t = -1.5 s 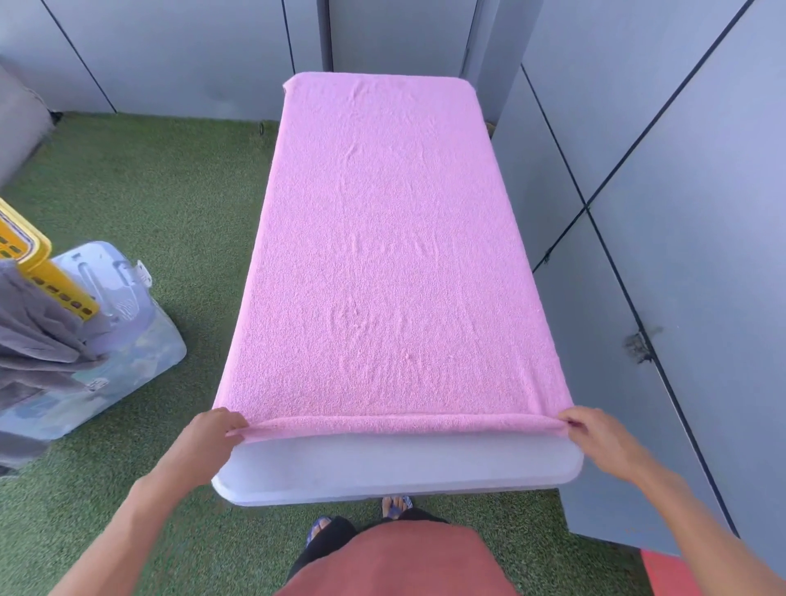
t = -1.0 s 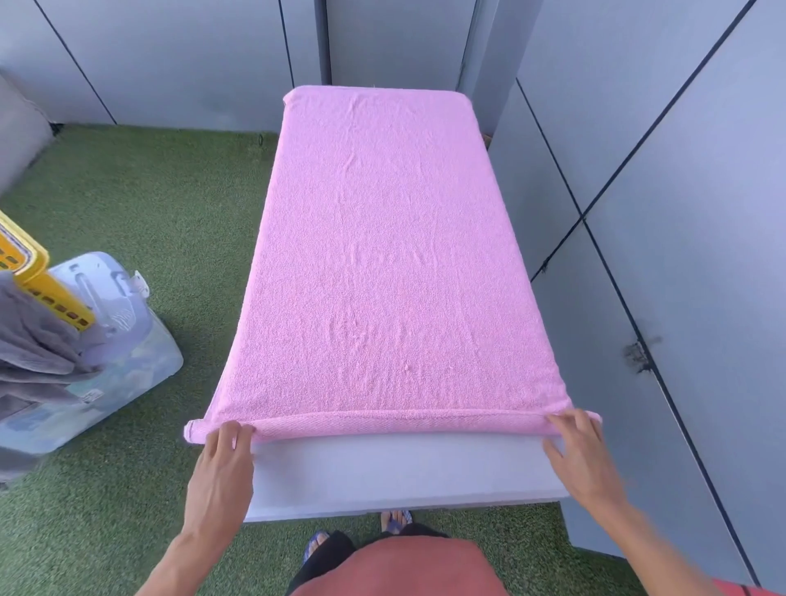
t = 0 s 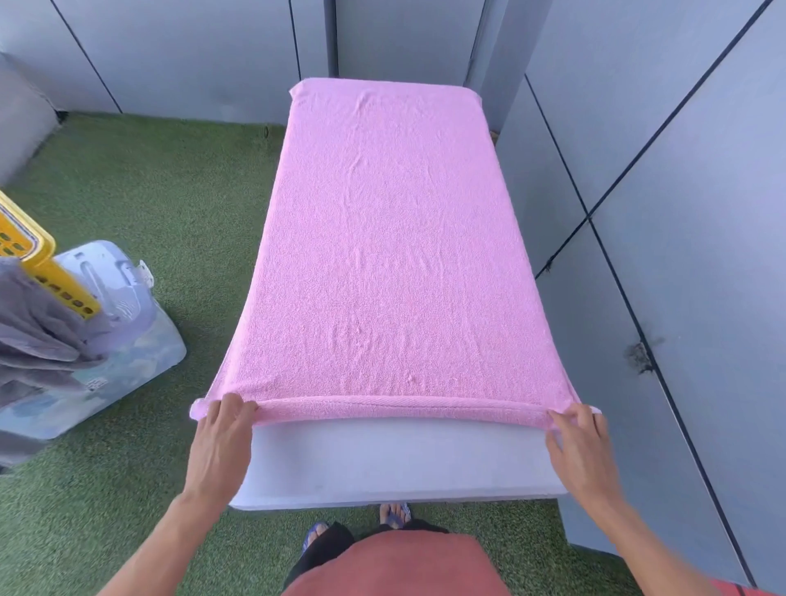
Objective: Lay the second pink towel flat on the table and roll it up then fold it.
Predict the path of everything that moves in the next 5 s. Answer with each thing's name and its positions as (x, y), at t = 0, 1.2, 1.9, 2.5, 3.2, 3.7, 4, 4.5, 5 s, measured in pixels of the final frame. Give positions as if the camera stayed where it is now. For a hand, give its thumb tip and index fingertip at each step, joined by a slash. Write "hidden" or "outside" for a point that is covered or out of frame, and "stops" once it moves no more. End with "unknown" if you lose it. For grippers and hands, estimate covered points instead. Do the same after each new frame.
left hand: (233, 437)/(247, 419) (239, 417)/(252, 402) (234, 416)/(246, 407) (234, 411)/(254, 404) (245, 406)/(261, 390) (251, 395)/(256, 379) (255, 432)/(261, 392) (250, 407)/(261, 396) (259, 434)/(265, 389)
right hand: (555, 443)/(553, 425) (562, 422)/(548, 406) (558, 411)/(550, 404) (559, 425)/(551, 418) (550, 404)/(546, 389) (553, 393)/(542, 388) (538, 422)/(540, 391) (556, 428)/(545, 421) (540, 430)/(543, 401)

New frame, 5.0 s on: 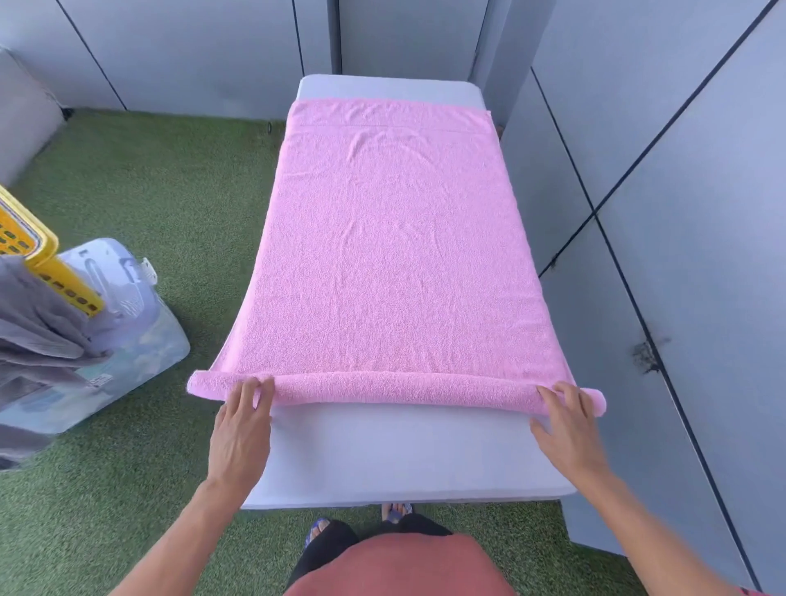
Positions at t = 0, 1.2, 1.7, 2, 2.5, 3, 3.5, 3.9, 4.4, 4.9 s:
pink towel: (395, 258) (394, 261) (393, 267) (394, 266) (394, 280) (393, 274) (392, 280) (392, 275) (388, 288) (388, 282)
left hand: (257, 432)/(264, 388) (246, 405)/(260, 392) (247, 391)/(255, 384) (249, 418)/(263, 384) (244, 389)/(257, 376) (246, 420)/(259, 388) (244, 384)/(245, 370) (247, 408)/(261, 379) (250, 383)/(258, 366) (246, 396)/(266, 376)
right hand: (541, 430)/(544, 401) (552, 405)/(534, 382) (546, 394)/(540, 386) (538, 404)/(536, 374) (549, 416)/(543, 392) (536, 414)/(536, 384) (541, 397)/(536, 379) (527, 412)/(535, 390) (539, 406)/(535, 380) (533, 403)/(530, 378)

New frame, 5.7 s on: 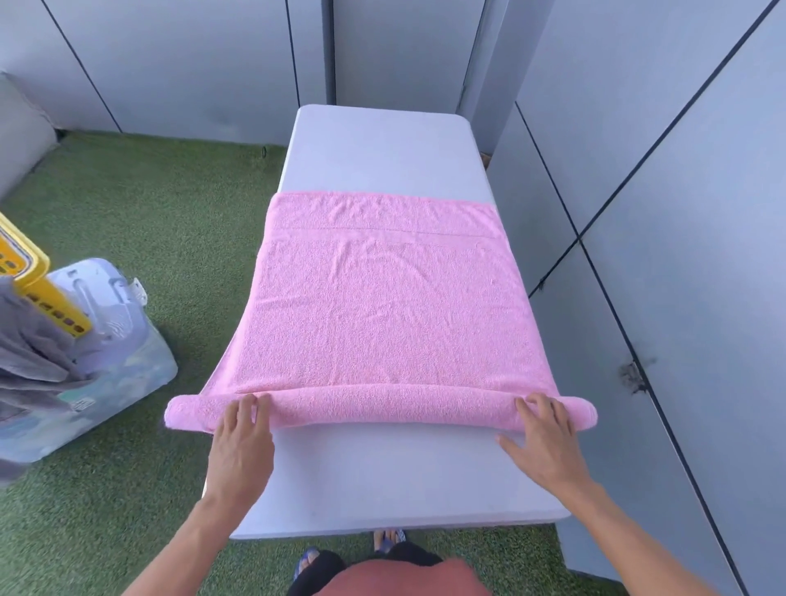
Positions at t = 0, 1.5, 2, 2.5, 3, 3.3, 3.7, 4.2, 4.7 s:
pink towel: (383, 317) (383, 327) (383, 322) (384, 328) (381, 343) (382, 338) (383, 335) (384, 338) (382, 343)
left hand: (254, 456)/(258, 408) (248, 411)/(258, 399) (253, 445)/(259, 398) (255, 447)/(261, 410) (256, 417)/(262, 393) (255, 438)/(258, 415) (239, 435)/(261, 411) (241, 417)/(258, 394) (247, 417)/(266, 401)
right hand: (504, 447)/(521, 417) (529, 402)/(504, 390) (504, 421)/(510, 385) (521, 417)/(527, 416) (525, 421)/(519, 412) (521, 416)/(515, 398) (521, 417)/(514, 392) (518, 410)/(508, 390) (511, 406)/(509, 386)

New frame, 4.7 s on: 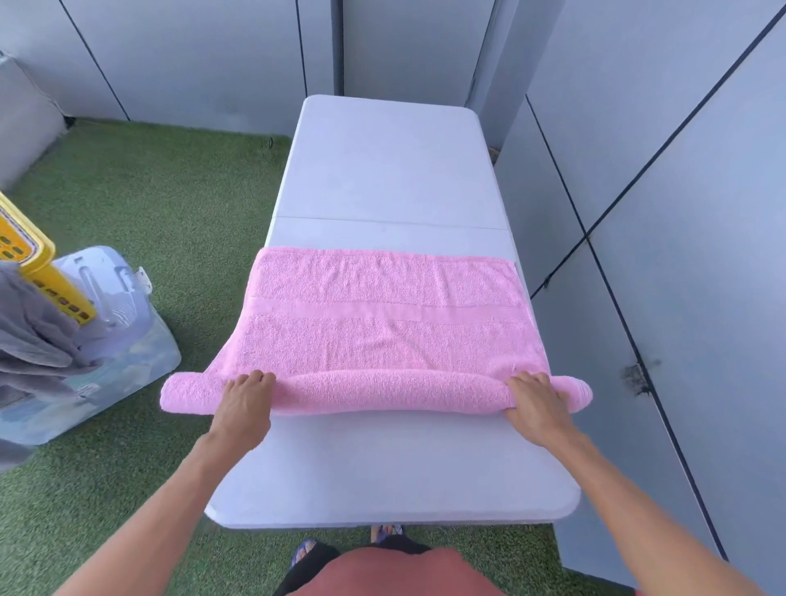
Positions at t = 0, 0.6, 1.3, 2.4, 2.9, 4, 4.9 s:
pink towel: (382, 338) (384, 342) (381, 347) (379, 368) (377, 391) (378, 392) (407, 373)
left hand: (245, 408)/(265, 392) (251, 435)/(263, 391) (254, 379)/(256, 365) (276, 411)/(264, 383) (262, 413)/(267, 384) (259, 435)/(252, 379) (404, 393)/(380, 415)
right hand: (510, 405)/(509, 385) (502, 419)/(508, 387) (510, 376)/(503, 362) (482, 386)/(486, 361) (500, 404)/(489, 379) (508, 398)/(509, 360) (400, 417)/(446, 364)

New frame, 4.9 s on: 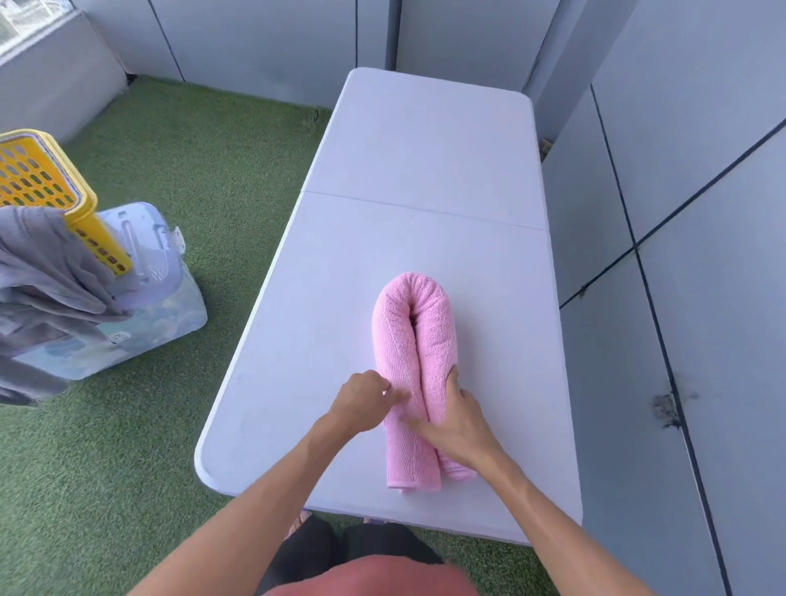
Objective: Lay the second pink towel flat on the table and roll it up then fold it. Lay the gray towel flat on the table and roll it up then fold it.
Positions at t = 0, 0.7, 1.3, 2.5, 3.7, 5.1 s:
pink towel: (415, 369) (294, 323) (19, 242) (61, 229) outside hidden
gray towel: (25, 381) (25, 381) (25, 381) (25, 381) outside (193, 40)
left hand: (407, 390)/(378, 408) (252, 335)/(225, 330) outside outside outside outside
right hand: (398, 415)/(456, 365) (255, 363)/(311, 313) outside/(15, 207) (25, 240)/(58, 211) outside outside

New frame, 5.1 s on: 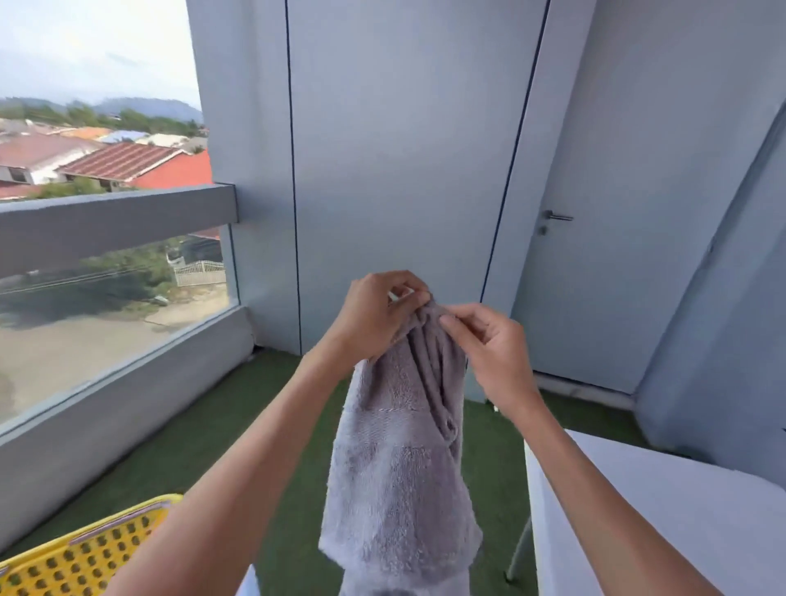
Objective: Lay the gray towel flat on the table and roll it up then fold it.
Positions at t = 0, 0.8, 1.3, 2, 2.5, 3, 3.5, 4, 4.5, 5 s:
gray towel: (403, 455) (478, 294) (471, 287) (481, 281) (492, 266) (478, 299) (458, 312) (475, 309) (480, 310) (486, 325)
left hand: (423, 294)/(427, 300) (493, 276)/(483, 273) (497, 242)/(494, 246) (485, 276)/(477, 267) (488, 287)/(486, 281) (493, 266)/(480, 265) (490, 281)/(473, 280) (469, 282)/(451, 293) (483, 288)/(480, 290) (486, 290)/(484, 296)
right hand: (442, 321)/(438, 318) (508, 231)/(507, 238) (501, 254)/(502, 248) (507, 232)/(505, 238) (531, 208)/(530, 213) (504, 264)/(501, 266) (484, 274)/(484, 281) (528, 276)/(519, 273) (513, 272)/(516, 278) (528, 276)/(530, 282)

